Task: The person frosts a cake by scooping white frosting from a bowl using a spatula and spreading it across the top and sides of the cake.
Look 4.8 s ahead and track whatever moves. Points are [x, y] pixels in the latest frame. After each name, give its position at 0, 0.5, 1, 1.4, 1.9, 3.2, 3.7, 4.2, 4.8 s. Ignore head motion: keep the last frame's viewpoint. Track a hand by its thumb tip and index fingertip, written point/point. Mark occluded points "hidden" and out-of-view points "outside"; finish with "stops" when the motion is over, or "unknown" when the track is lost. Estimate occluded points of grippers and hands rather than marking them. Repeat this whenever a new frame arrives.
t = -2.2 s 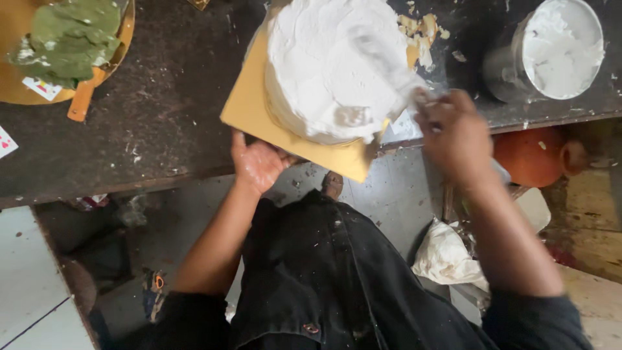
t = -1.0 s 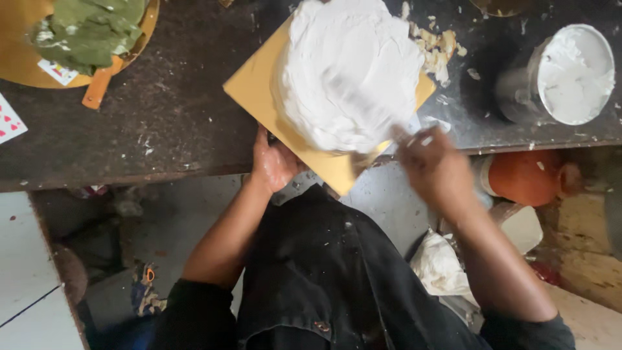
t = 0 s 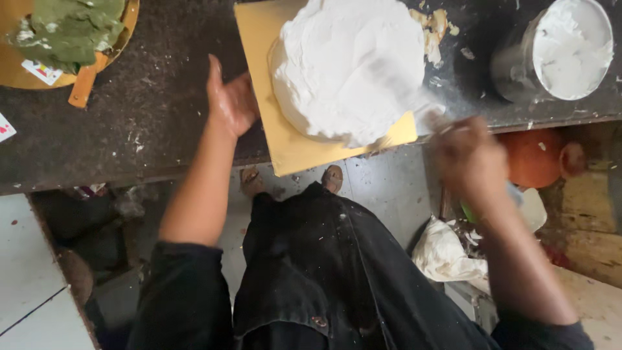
white frosted cake on gold board and turntable: [348, 68] [350, 62] [343, 58] [338, 64] [353, 66] [350, 76] [357, 73] [358, 57] [356, 57]
metal icing spatula with black handle: [420, 105] [398, 138] [416, 109] [415, 115] [407, 123] [405, 133] [434, 98] [394, 104] [386, 130]
left hand: [209, 59]/[269, 69] [218, 67]/[277, 83] [210, 49]/[274, 70] [221, 78]/[271, 82] [288, 122]/[330, 132] [249, 112]/[285, 103] [245, 120]/[290, 119] [262, 112]/[311, 124] [261, 108]/[311, 117]
right hand: [426, 148]/[424, 143] [415, 167]/[412, 155] [433, 135]/[432, 113] [431, 145]/[427, 124] [425, 150]/[420, 134] [427, 161]/[422, 146] [438, 127]/[445, 126] [408, 146]/[405, 127] [403, 161]/[401, 145]

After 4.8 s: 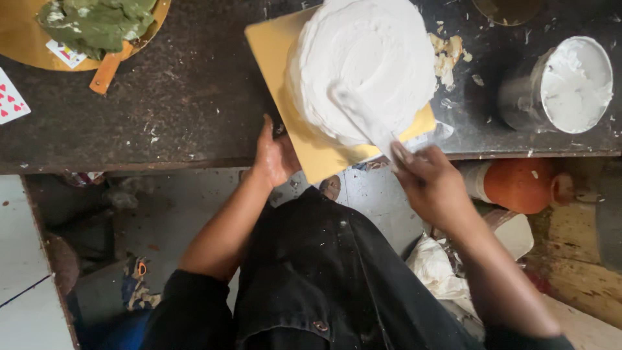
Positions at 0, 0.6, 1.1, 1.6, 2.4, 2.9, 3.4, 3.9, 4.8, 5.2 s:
white frosted cake on gold board and turntable: [360, 70] [359, 81] [359, 89] [367, 87] [364, 89] [364, 85] [366, 87] [366, 76] [354, 77] [354, 85]
metal icing spatula with black handle: [387, 142] [399, 154] [414, 152] [417, 146] [432, 112] [413, 148] [434, 107] [404, 142] [425, 116] [398, 142]
left hand: [264, 114]/[313, 125] [222, 51]/[285, 65] [261, 121]/[307, 129] [258, 125]/[308, 128] [259, 120]/[306, 124] [264, 120]/[297, 116] [269, 122]/[314, 130] [264, 122]/[308, 122] [223, 66]/[280, 73] [231, 67]/[284, 78]
right hand: [403, 173]/[401, 158] [423, 176]/[411, 164] [430, 181]/[428, 156] [432, 178]/[427, 152] [436, 162]/[435, 156] [430, 177]/[427, 165] [437, 146]/[439, 146] [419, 171]/[418, 154] [434, 143]/[436, 122] [420, 168]/[417, 151]

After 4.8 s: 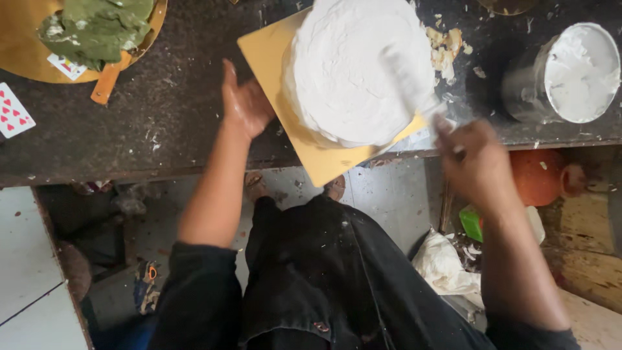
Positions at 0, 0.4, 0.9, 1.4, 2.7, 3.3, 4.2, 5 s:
white frosted cake on gold board and turntable: [358, 70] [358, 78] [366, 75] [369, 78] [369, 71] [372, 71] [363, 76] [376, 75]
metal icing spatula with black handle: [430, 109] [402, 136] [424, 135] [425, 138] [427, 139] [444, 117] [437, 101] [423, 136]
left hand: [225, 61]/[283, 67] [234, 62]/[287, 73] [283, 125]/[330, 139] [268, 127]/[316, 126] [261, 123]/[311, 128] [260, 120]/[311, 128] [259, 104]/[299, 103] [264, 125]/[308, 127]
right hand: [439, 136]/[441, 115] [424, 162]/[422, 145] [436, 165]/[433, 140] [439, 166]/[433, 141] [439, 161]/[447, 162] [451, 141]/[457, 141] [441, 142]/[441, 139] [440, 167]/[434, 144]

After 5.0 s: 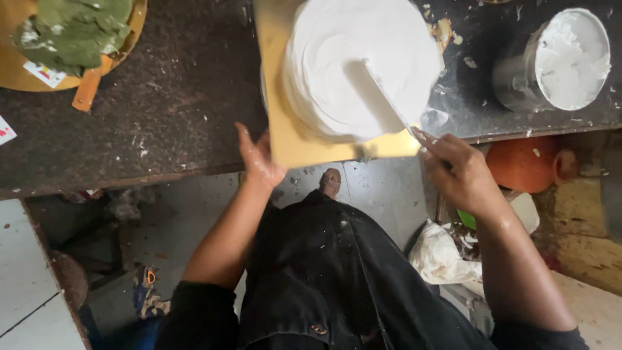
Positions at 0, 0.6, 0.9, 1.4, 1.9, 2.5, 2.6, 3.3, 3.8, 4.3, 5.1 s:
white frosted cake on gold board and turntable: [360, 66] [361, 80] [360, 71] [345, 81] [355, 82] [346, 63] [347, 66] [353, 78] [348, 74] [365, 72] [347, 66]
metal icing spatula with black handle: [408, 127] [406, 135] [404, 132] [428, 121] [397, 118] [380, 122] [408, 99] [409, 132] [404, 129] [399, 115] [433, 101]
left hand: [250, 125]/[295, 124] [287, 128]/[322, 127] [269, 127]/[309, 127] [263, 132]/[298, 128] [252, 126]/[298, 125] [252, 119]/[300, 124] [242, 108]/[292, 112] [259, 131]/[306, 134] [290, 125]/[328, 132] [264, 125]/[312, 128] [244, 123]/[294, 119]
right hand: [427, 158]/[420, 135] [424, 161]/[416, 141] [423, 158]/[413, 132] [439, 142]/[452, 147] [408, 154]/[405, 133] [399, 164]/[399, 144] [418, 148]/[419, 137] [426, 159]/[418, 133] [424, 158]/[417, 133] [415, 155]/[411, 143] [440, 123]/[443, 110]

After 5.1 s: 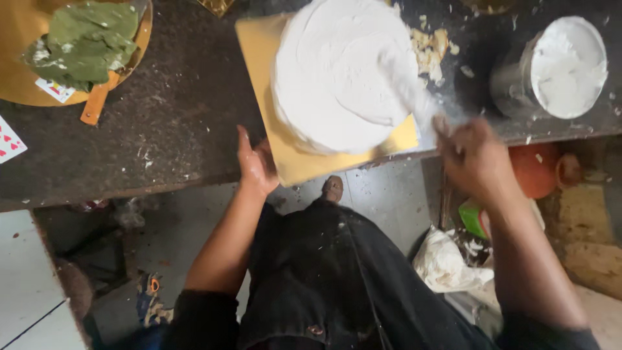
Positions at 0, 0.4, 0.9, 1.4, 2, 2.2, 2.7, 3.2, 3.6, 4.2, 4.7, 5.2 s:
white frosted cake on gold board and turntable: [344, 75] [346, 88] [354, 91] [349, 76] [363, 80] [349, 74] [326, 92] [236, 100] [210, 111] stops
metal icing spatula with black handle: [428, 109] [402, 145] [417, 111] [404, 130] [403, 136] [394, 137] [495, 118] [534, 126] [523, 173] [560, 173] [463, 162] [473, 124]
steel bowl of white frosting: [555, 70] [555, 70] [555, 70] [555, 70] [555, 70] [555, 70] [555, 70] [555, 70] [555, 70] [506, 81] [497, 81] [472, 98]
left hand: [244, 130]/[293, 126] [247, 125]/[290, 120] [213, 80]/[277, 100] [287, 140]/[317, 139] [274, 137]/[307, 132] [310, 141]/[343, 156] [282, 150]/[315, 144] [257, 159]/[283, 136] [292, 175]/[317, 174] [460, 100]/[437, 96] [447, 75]/[454, 69] [432, 79]/[438, 71]
right hand: [435, 130]/[437, 118] [417, 166]/[417, 155] [429, 141]/[423, 120] [422, 160]/[415, 138] [420, 163]/[413, 138] [415, 164]/[408, 139] [498, 160]/[504, 135] [525, 151]/[539, 135] [520, 188]/[514, 183] [556, 187]/[550, 175] [478, 173]/[467, 153] [486, 135]/[468, 123]

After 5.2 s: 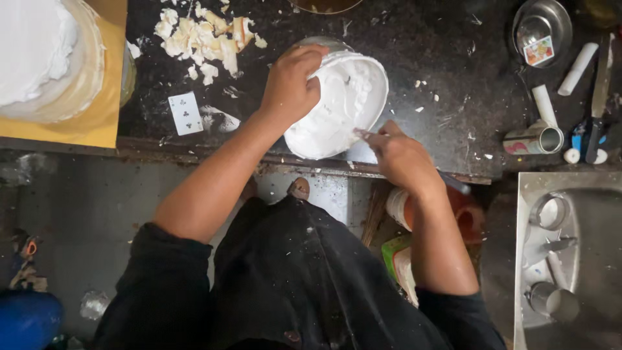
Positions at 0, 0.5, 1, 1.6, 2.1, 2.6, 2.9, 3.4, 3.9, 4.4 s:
white frosted cake on gold board and turntable: [34, 53] [34, 53] [34, 53] [75, 47] [76, 68] [96, 62] [95, 62] [96, 59] [101, 67] [54, 87]
metal icing spatula with black handle: [358, 134] [340, 161] [284, 103] outside outside outside outside outside outside [141, 144]
steel bowl of white frosting: [332, 99] [330, 88] [301, 138] stops
left hand: [311, 73]/[316, 65] [301, 64]/[305, 52] [215, 145]/[197, 103] [17, 155]/[87, 122] [3, 147]/[57, 120] [19, 148]/[79, 123] [10, 149]/[77, 122] [3, 146]/[68, 124] outside/[67, 129] outside/[40, 223]
right hand: [369, 148]/[354, 132] [344, 163]/[335, 153] [309, 133]/[299, 115] outside outside outside outside outside outside [114, 126]/[115, 110]

